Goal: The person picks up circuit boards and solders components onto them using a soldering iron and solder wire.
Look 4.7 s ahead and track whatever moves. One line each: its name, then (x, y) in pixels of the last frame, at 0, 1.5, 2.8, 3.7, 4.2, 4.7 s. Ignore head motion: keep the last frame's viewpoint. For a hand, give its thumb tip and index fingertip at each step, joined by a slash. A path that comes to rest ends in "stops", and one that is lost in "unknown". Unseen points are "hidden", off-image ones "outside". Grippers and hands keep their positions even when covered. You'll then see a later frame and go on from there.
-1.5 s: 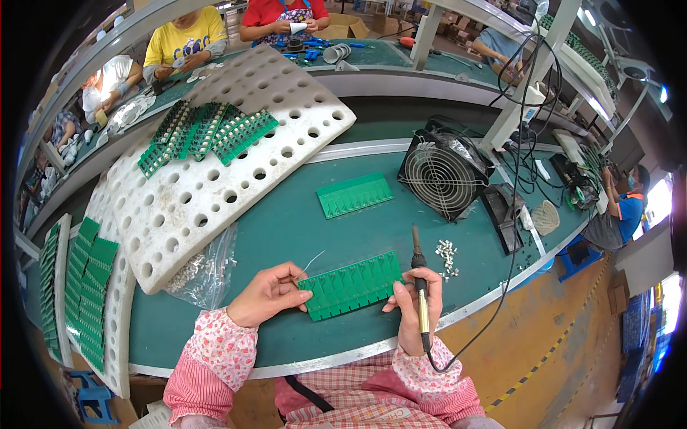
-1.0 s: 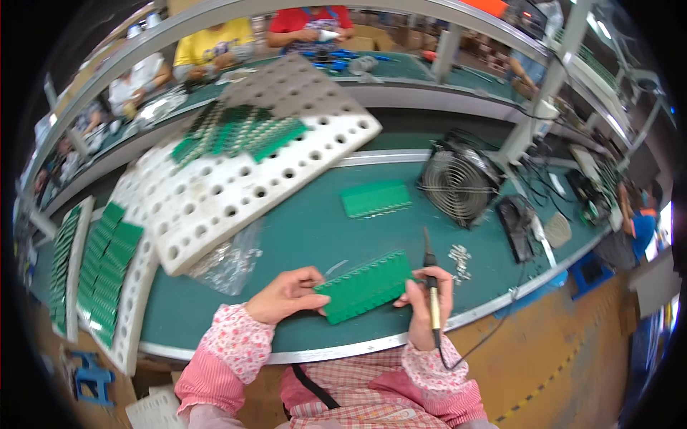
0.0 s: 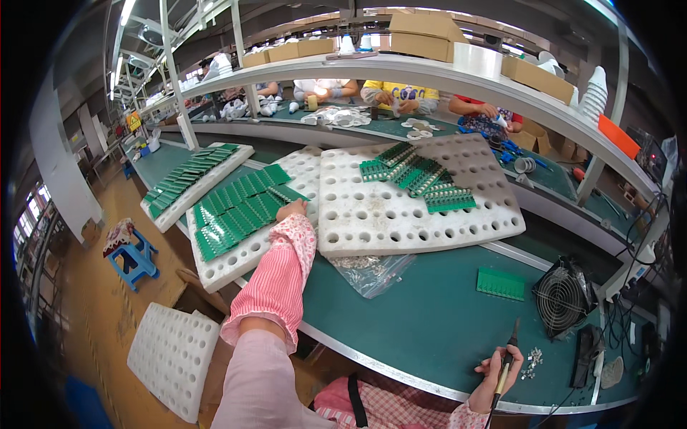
green circuit board panel: (500, 284) (499, 284) (466, 336) (448, 350) stops
soldering iron: (506, 367) (484, 368) (470, 373) (476, 374) (495, 356) (491, 354)
thin silver solder wire: hidden hidden (412, 306) (423, 291) (408, 295) (410, 297)
left hand: (297, 195)/(294, 200) (476, 284)/(485, 262) (441, 356)/(435, 343) (448, 313)/(441, 313) (432, 322)/(426, 320) (436, 323)/(429, 321)
right hand: (501, 352)/(509, 346) (477, 357)/(487, 350) (450, 371)/(462, 370) (456, 376)/(468, 362) (492, 347)/(491, 348) (488, 346)/(487, 346)

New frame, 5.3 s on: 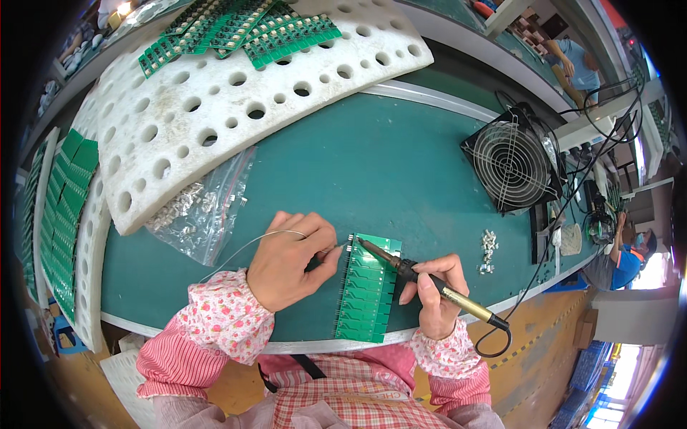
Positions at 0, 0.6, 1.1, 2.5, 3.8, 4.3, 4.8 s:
soldering iron: (429, 282) (433, 279) (431, 278) (430, 290) (429, 289) (430, 288) (431, 301)
left hand: (334, 252)/(325, 252) (335, 251)/(324, 251) (336, 250)/(329, 249) (333, 258)/(322, 261) (337, 258)/(331, 253) (334, 255)/(324, 257) (334, 266)/(323, 267)
right hand: (420, 275)/(422, 268) (427, 272)/(424, 264) (422, 272)/(421, 264) (423, 280)/(419, 277) (421, 280)/(418, 274) (421, 281)/(418, 275) (424, 293)/(422, 288)

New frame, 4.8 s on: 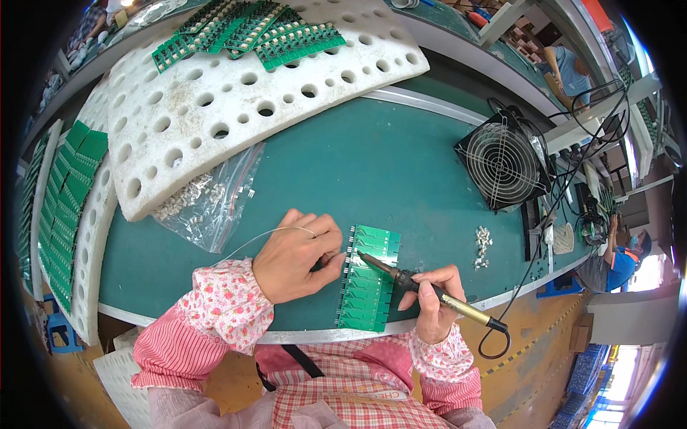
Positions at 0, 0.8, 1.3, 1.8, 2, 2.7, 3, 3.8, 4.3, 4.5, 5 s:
soldering iron: (429, 291) (427, 291) (427, 287) (426, 288) (435, 293) (421, 310) (436, 296) (424, 294) stops
thin silver solder wire: (273, 230) (275, 232) (276, 232) (276, 234) (270, 231) (248, 306) (238, 260) (244, 265) stops
left hand: (335, 258)/(325, 258) (339, 256)/(331, 255) (341, 255)/(333, 254) (342, 256)/(334, 254) (336, 255)/(331, 248) (326, 316)/(314, 321) (316, 271)/(306, 278) (325, 274)/(314, 282) stops
right hand: (423, 282)/(420, 279) (417, 282)/(415, 278) (420, 278)/(416, 273) (416, 280)/(414, 275) (430, 291)/(431, 281) (398, 313)/(404, 305) (428, 291)/(431, 283) (415, 287)/(418, 283) stops

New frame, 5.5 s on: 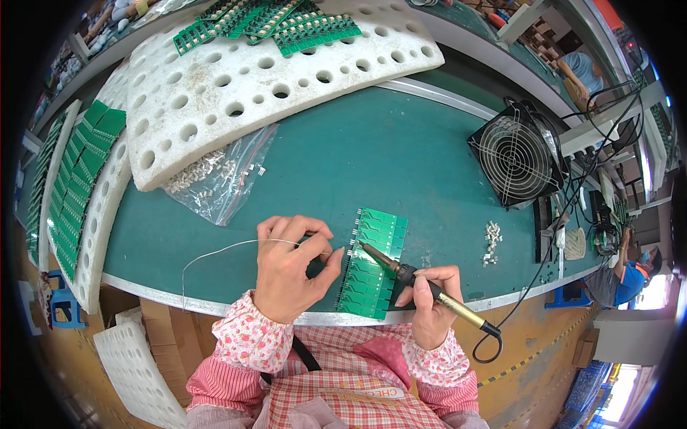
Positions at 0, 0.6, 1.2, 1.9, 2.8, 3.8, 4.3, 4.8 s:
soldering iron: (427, 286) (432, 287) (431, 293) (425, 297) (427, 296) (430, 303) stops
left hand: (333, 252)/(321, 259) (332, 252)/(320, 259) (329, 261)/(317, 269) (331, 260)/(319, 267) (335, 258)/(322, 264) (330, 264)/(316, 272) stops
right hand: (416, 277)/(421, 274) (421, 278)/(428, 274) (423, 284)/(426, 282) (417, 290)/(423, 286) (415, 288)/(422, 282) (426, 298)/(431, 293) (419, 297)/(424, 291) (417, 297)/(422, 292)

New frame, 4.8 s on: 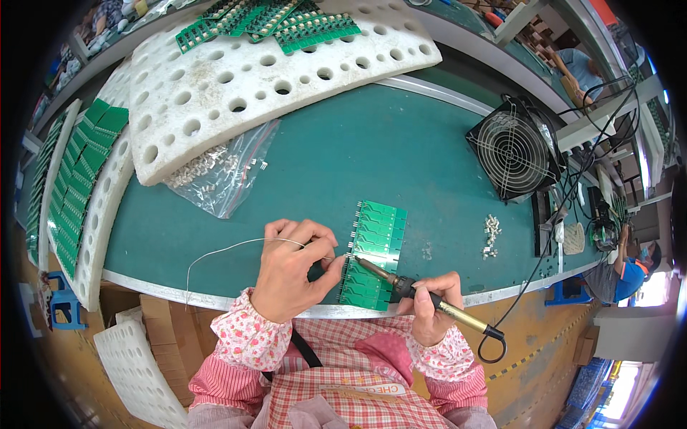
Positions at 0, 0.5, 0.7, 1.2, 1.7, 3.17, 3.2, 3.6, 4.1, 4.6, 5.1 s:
soldering iron: (427, 296) (425, 300) (426, 300) (428, 294) (426, 296) (424, 303) (424, 303) (425, 305) (425, 301) (420, 310) (414, 299)
left hand: (333, 259)/(322, 266) (335, 258)/(323, 265) (334, 257)/(322, 264) (336, 256)/(325, 263) (338, 256)/(328, 260) (337, 268)/(327, 269) (337, 267)/(328, 269) (335, 263)/(325, 267) (340, 265)/(335, 261) (335, 265)/(326, 267) (329, 249)/(321, 253)
right hand: (418, 289)/(423, 284) (410, 292)/(418, 289) (410, 294)/(418, 291) (419, 289)/(425, 283) (415, 291)/(422, 285) (413, 297)/(418, 296) (413, 297)/(417, 295) (415, 298)/(419, 297) (413, 294)/(417, 292) (402, 298)/(408, 299) (390, 309)/(407, 292)

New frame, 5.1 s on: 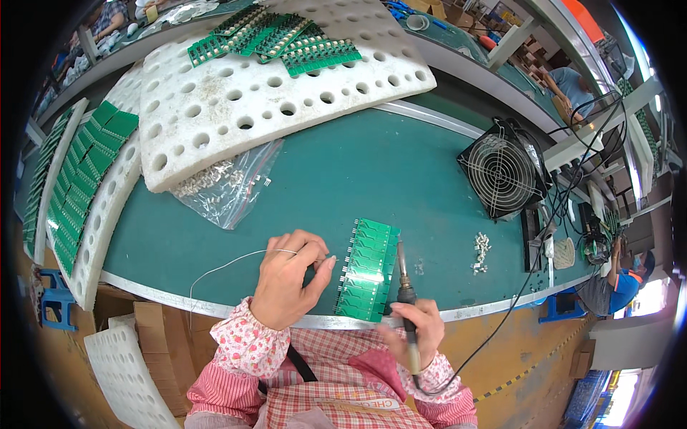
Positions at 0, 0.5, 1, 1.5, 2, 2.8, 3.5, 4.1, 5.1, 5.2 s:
green circuit board panel: (367, 270) (370, 255) stops
soldering iron: (408, 311) (388, 306) (429, 311) (421, 310) (417, 311) (418, 308) (415, 310) (422, 311) (417, 318) (417, 318)
thin silver solder wire: (253, 253) (284, 302) (245, 271) (246, 254) stops
left hand: (327, 263)/(320, 266) (356, 328)/(352, 325) (328, 290)/(316, 294) (321, 274)/(310, 280) (324, 273)/(311, 282) (325, 271)/(317, 277) (329, 273)/(317, 279) (328, 270)/(317, 276) (324, 286)/(313, 289) (324, 286)/(313, 289)
right hand: (385, 321)/(401, 304) (367, 324)/(370, 306) (402, 319)/(411, 306) (415, 304)/(417, 298) (410, 304)/(411, 300) (412, 303)/(413, 297) (408, 305)/(409, 299) (420, 305)/(420, 301) (409, 311)/(411, 308) (409, 312)/(412, 309)

